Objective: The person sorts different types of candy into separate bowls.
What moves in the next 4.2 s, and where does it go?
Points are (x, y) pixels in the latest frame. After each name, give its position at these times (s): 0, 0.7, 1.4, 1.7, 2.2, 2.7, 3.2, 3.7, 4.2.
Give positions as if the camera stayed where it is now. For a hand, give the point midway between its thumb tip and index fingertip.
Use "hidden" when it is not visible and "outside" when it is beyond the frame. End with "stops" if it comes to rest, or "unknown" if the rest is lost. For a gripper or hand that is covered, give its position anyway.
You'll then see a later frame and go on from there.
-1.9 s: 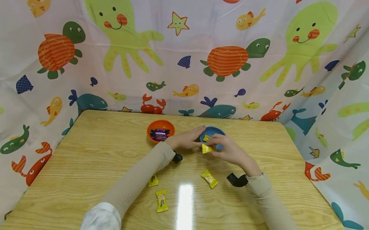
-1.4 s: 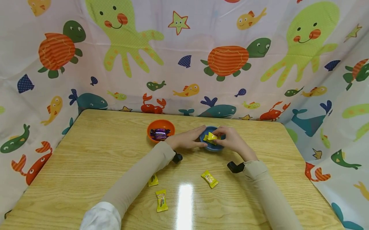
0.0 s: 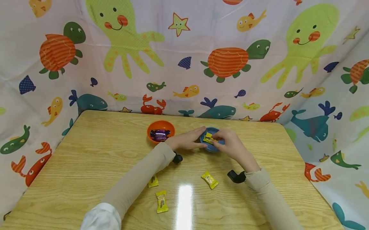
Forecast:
yellow wrapped candy: (209, 180) (209, 180) (208, 179) (208, 179) (209, 176) (211, 162) (214, 141) (211, 143) (210, 144)
right hand: (212, 140) (210, 167) (208, 178) (208, 177) (208, 175) (209, 162) (212, 142) stops

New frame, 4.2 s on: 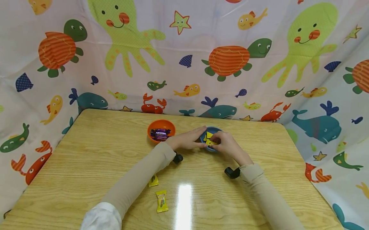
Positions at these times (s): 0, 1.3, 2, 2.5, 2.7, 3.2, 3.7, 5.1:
yellow wrapped candy: (153, 180) (153, 180) (153, 180) (153, 180) (153, 180) (154, 177) (154, 177) (162, 178)
right hand: (211, 144) (203, 145) (177, 168) (160, 177) (155, 177) (154, 174) (159, 176) (169, 179)

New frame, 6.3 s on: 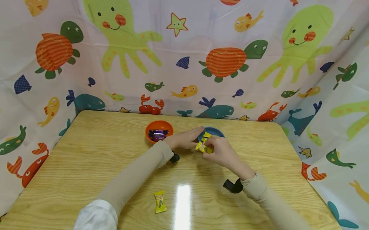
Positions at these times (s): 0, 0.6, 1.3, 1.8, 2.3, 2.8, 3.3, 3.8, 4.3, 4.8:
yellow wrapped candy: (204, 148) (208, 139) stops
right hand: (204, 151) (209, 142) (209, 141) (209, 138) (199, 147) (179, 171) (164, 195) (160, 200) (162, 202) (164, 200)

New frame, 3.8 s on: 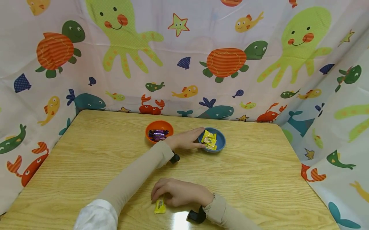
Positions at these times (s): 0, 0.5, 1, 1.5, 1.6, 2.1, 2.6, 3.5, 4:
yellow wrapped candy: (160, 203) (160, 204) (162, 202) (173, 188) (176, 183) (194, 158) (210, 139) stops
right hand: (161, 200) (163, 202) (165, 200) (176, 186) (180, 182) (196, 157) (212, 140) (212, 143) (213, 137)

